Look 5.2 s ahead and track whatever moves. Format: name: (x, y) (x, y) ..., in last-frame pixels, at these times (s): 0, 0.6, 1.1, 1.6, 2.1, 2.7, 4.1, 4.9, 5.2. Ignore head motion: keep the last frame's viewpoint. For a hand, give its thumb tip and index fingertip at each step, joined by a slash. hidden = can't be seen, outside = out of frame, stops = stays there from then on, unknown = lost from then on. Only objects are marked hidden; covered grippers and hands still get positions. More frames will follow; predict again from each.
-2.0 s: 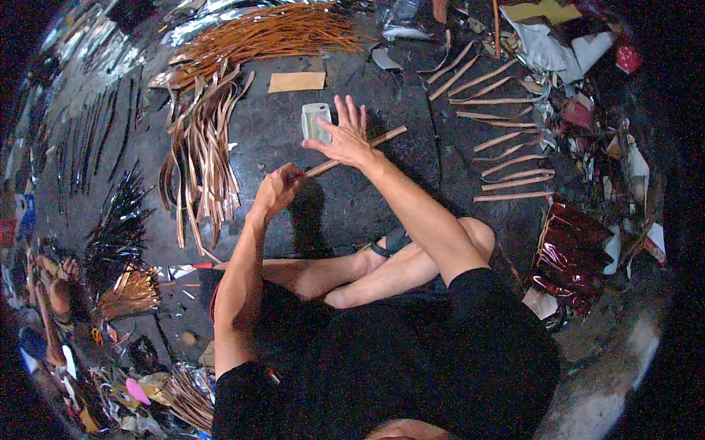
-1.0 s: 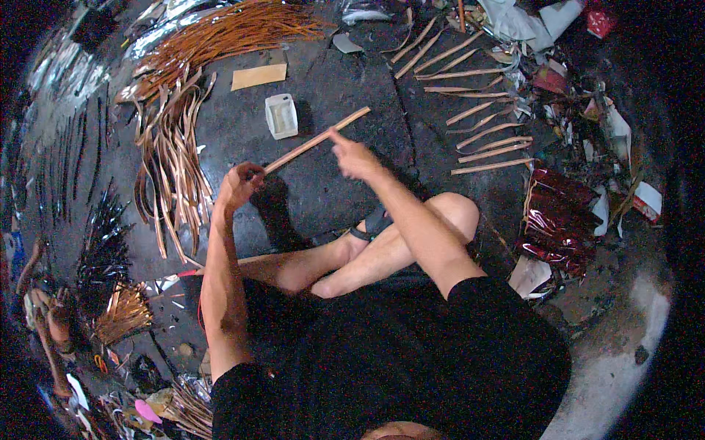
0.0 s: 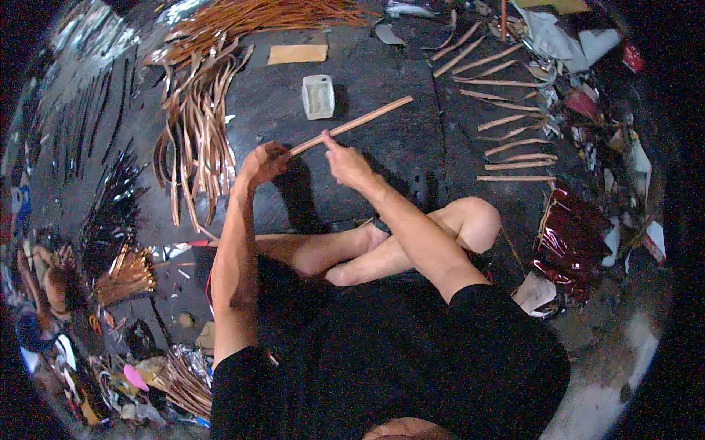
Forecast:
tan leather strip: (322, 139) (302, 145) (325, 139) outside outside outside (444, 49) stops
left hand: (283, 158)/(281, 154) (269, 158)/(264, 151) (276, 169)/(280, 163) outside outside outside (209, 124)/(193, 128) (212, 116)/(202, 122) (166, 114)/(161, 117)
right hand: (327, 155)/(324, 132) (281, 201)/(272, 187) (352, 174)/(352, 148) (326, 167)/(326, 143) (311, 171)/(312, 146) (310, 162)/(312, 140) (332, 178)/(331, 140) (341, 174)/(342, 146) (336, 170)/(336, 143)

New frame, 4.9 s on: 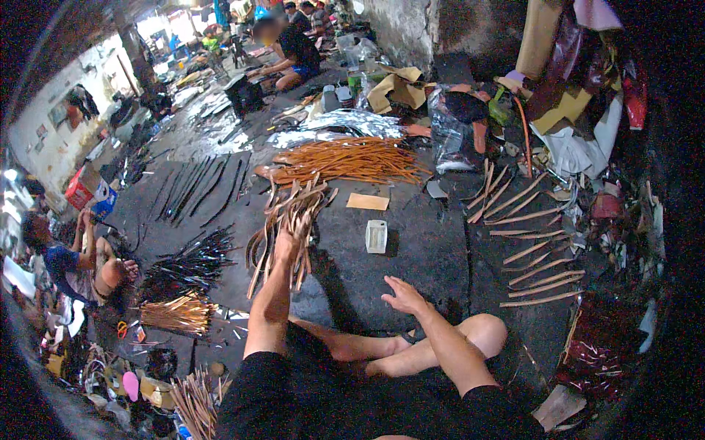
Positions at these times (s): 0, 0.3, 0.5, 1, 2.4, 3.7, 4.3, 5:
tan leather strip: hidden (265, 211) (267, 213) (320, 253) (365, 262) stops
left hand: (293, 232)/(284, 234) (262, 217)/(257, 218) (253, 207)/(247, 205) (302, 247)/(301, 238) (343, 274)/(350, 267) (333, 274)/(334, 272) (352, 276)/(353, 273) (303, 265)/(308, 263)
right hand: (380, 297)/(384, 277) (376, 293)/(380, 273) (374, 291)/(378, 271) (325, 253)/(315, 231) (356, 251)/(371, 238) (367, 284)/(364, 266) (374, 253)/(377, 242) (327, 299)/(322, 281)

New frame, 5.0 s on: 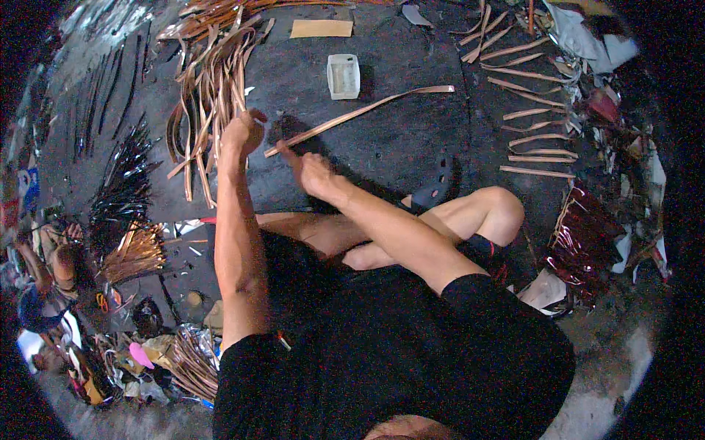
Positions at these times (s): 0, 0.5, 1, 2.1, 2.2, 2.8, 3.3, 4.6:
tan leather strip: (355, 113) (367, 107) (349, 97) (643, 184) (641, 204) (531, 260) stops
left hand: (263, 123)/(269, 118) (295, 130)/(291, 128) (310, 81)/(321, 77) (642, 181)/(635, 175) (650, 197)/(645, 192) (510, 251)/(511, 247) (398, 135)/(395, 126) (298, 122)/(294, 125)
right hand: (303, 161)/(292, 138) (349, 165)/(348, 142) (313, 139)/(312, 139) (329, 147)/(334, 134) (329, 145)/(334, 131) (335, 166)/(337, 149) (359, 177)/(359, 158) (411, 110)/(394, 97)

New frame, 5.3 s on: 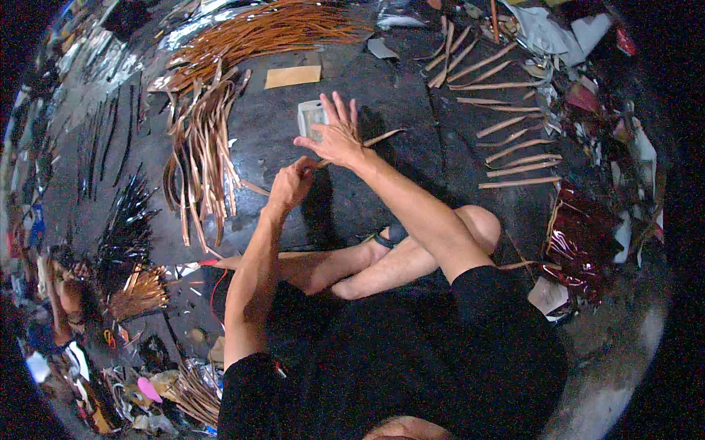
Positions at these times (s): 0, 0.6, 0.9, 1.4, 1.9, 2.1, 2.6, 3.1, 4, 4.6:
tan leather strip: (319, 164) (332, 153) (318, 164) (319, 162) (324, 153) (330, 152) (311, 158) (339, 157) (546, 265) (551, 270)
left hand: (308, 171)/(313, 163) (300, 168)/(308, 159) (298, 169)/(300, 167) (305, 171)/(307, 167) (299, 164)/(300, 160) (295, 169)/(295, 165) (239, 182)/(243, 177) (269, 181)/(268, 181) (514, 256)/(518, 247) (469, 198)/(473, 189)
right hand: (300, 145)/(316, 127) (401, 151)/(405, 132) (370, 164)/(371, 141) (319, 152)/(327, 133) (357, 143)/(360, 123) (339, 170)/(336, 147) (258, 221)/(238, 205) (333, 215)/(334, 192) (325, 214)/(320, 193) (321, 215)/(320, 188)

